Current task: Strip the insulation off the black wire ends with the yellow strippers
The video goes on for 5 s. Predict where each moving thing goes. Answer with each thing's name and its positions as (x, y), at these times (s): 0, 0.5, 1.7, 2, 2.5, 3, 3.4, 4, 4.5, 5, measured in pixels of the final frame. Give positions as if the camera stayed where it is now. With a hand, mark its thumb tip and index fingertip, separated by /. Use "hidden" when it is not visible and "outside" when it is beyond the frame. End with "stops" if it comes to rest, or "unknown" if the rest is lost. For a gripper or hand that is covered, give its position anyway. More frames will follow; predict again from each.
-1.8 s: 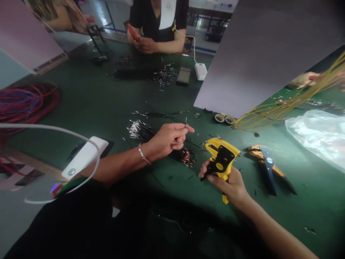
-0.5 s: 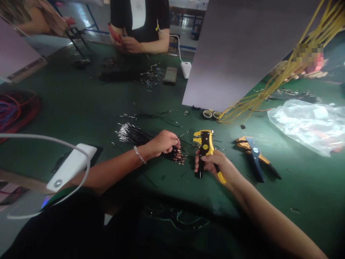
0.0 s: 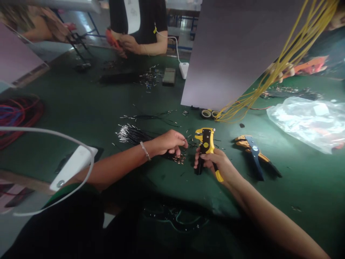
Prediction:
yellow and black wire strippers: (206, 147) (199, 154) (212, 145) (223, 139) (232, 136) (201, 155) (207, 153) (206, 163) (206, 164) (201, 168)
short black wire: (185, 140) (180, 132) (182, 137) (188, 142) (196, 125) (177, 120) (170, 122) (176, 130) (173, 128) (177, 133)
left hand: (185, 144)/(187, 146) (179, 134)/(182, 137) (182, 139)/(183, 143) (187, 146)/(187, 150) (198, 125)/(199, 129) (181, 121)/(185, 122) (178, 125)/(180, 120) (180, 135)/(183, 132) (177, 133)/(181, 130) (181, 137)/(185, 136)
right hand: (201, 156)/(199, 151) (197, 163)/(193, 161) (207, 152)/(204, 149) (215, 147)/(213, 143) (220, 143)/(219, 139) (199, 167)/(194, 162) (205, 168)/(198, 161) (194, 174)/(194, 172) (192, 174)/(193, 174) (188, 179)/(188, 181)

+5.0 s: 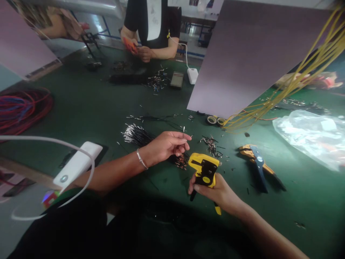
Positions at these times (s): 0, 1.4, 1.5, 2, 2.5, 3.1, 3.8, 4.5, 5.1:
yellow and black wire strippers: (206, 174) (208, 174) (211, 174) (213, 168) (233, 170) (211, 166) (205, 173) (208, 174) (210, 173)
short black wire: (184, 137) (183, 136) (185, 137) (185, 138) (172, 127) (179, 131) (184, 138) stops
left hand: (188, 142)/(191, 140) (188, 137)/(194, 137) (188, 137)/(193, 137) (189, 138)/(195, 139) (180, 129)/(184, 131) (183, 129)/(188, 129) (189, 136)/(193, 136) stops
right hand: (192, 185)/(193, 186) (193, 180)/(199, 185) (193, 179)/(200, 184) (197, 176)/(201, 182) (207, 175)/(212, 183) (197, 175)/(198, 176) (190, 184)/(191, 184) (189, 181)/(196, 187) (194, 180)/(198, 186)

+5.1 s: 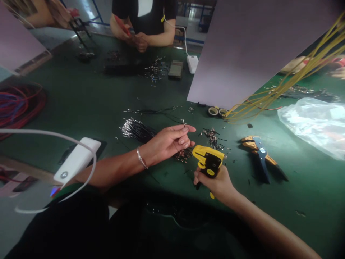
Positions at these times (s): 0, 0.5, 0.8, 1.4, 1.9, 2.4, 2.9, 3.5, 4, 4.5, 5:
yellow and black wire strippers: (211, 165) (214, 164) (215, 159) (229, 152) (218, 155) (207, 163) (205, 165) (208, 164) (211, 163) (210, 162) (206, 162)
short black wire: (185, 131) (184, 128) (180, 125) (181, 127) (180, 126) (181, 128) (184, 133) (185, 133) (184, 134) (190, 141) (188, 141)
left hand: (189, 129)/(195, 130) (187, 126)/(192, 126) (185, 124)/(191, 124) (184, 125)/(190, 125) (184, 125)/(189, 124) (185, 125)/(190, 124) (188, 131)/(193, 130) (189, 132)/(193, 131) (188, 132)/(194, 132) (193, 138)/(198, 143) (193, 139)/(198, 144)
right hand: (194, 173)/(199, 179) (194, 170)/(198, 171) (199, 166)/(200, 166) (211, 156)/(212, 155) (204, 165)/(203, 162) (194, 177)/(193, 173) (192, 177)/(191, 174) (191, 174)/(194, 175) (193, 171)/(197, 175) (194, 171)/(197, 176) (194, 172)/(198, 178)

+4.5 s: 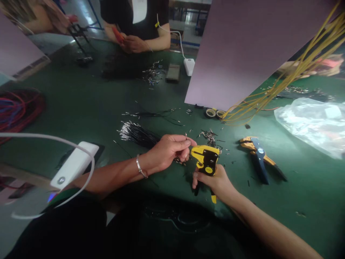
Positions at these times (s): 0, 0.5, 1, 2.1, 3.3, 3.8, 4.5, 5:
yellow and black wire strippers: (208, 164) (205, 165) (208, 164) (209, 163) (210, 163) (223, 158) (210, 161) (208, 165)
short black wire: (188, 143) (186, 143) (187, 142) (185, 139) (188, 141) (189, 141) (182, 136) (185, 141)
left hand: (191, 141)/(196, 145) (191, 142)/(196, 146) (191, 143)/(195, 146) (190, 139)/(194, 142) (190, 140)/(193, 143) (190, 141)/(193, 144) (185, 136)/(189, 138) (187, 140)/(192, 142)
right hand: (193, 174)/(196, 179) (193, 175)/(196, 180) (193, 173)/(197, 181) (194, 173)/(196, 178) (195, 172)/(197, 177) (205, 161)/(206, 167) (195, 172)/(195, 171) (193, 177)/(193, 177)

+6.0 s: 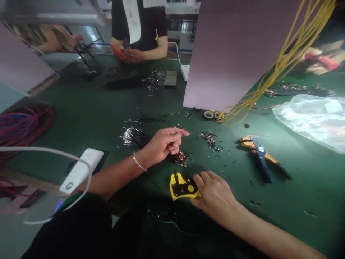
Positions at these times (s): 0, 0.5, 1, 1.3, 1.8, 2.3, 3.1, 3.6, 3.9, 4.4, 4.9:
short black wire: (178, 136) (182, 142) (197, 158) (197, 158) (197, 164) (197, 167) (196, 168) (197, 170) (198, 173) (199, 175) (203, 166)
left hand: (184, 136)/(188, 136) (187, 141)/(192, 139) (195, 160)/(203, 158) (196, 154)/(200, 152) (197, 164)/(197, 166) (193, 165)/(195, 170) (193, 167)/(193, 173) (194, 170)/(192, 177) (195, 173)/(193, 180) (199, 177)/(195, 182) (201, 166)/(203, 166)
right hand: (194, 193)/(196, 186) (191, 188)/(193, 184) (202, 163)/(199, 162) (203, 165)/(201, 163) (200, 167)/(198, 168) (199, 168)/(198, 172) (200, 169)/(197, 173) (202, 172)/(197, 174) (201, 175)/(198, 179) (203, 179)/(202, 180) (202, 173)/(203, 173)

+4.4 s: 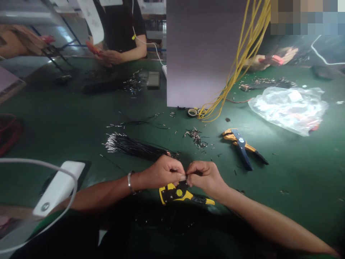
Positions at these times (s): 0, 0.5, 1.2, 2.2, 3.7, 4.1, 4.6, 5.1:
short black wire: (185, 175) (188, 165) (187, 171) (186, 170) (184, 167) (182, 163) stops
left hand: (185, 177)/(182, 183) (185, 166)/(188, 165) (187, 173)/(187, 175) (185, 176)/(184, 177) (182, 170)/(182, 172) (180, 165)/(180, 166) stops
right hand: (190, 178)/(188, 179) (188, 172)/(189, 172) (188, 172)/(190, 181) (187, 173)/(189, 181) (188, 171)/(188, 178) (188, 172)/(188, 178) (188, 173)/(187, 178) (187, 171)/(185, 175)

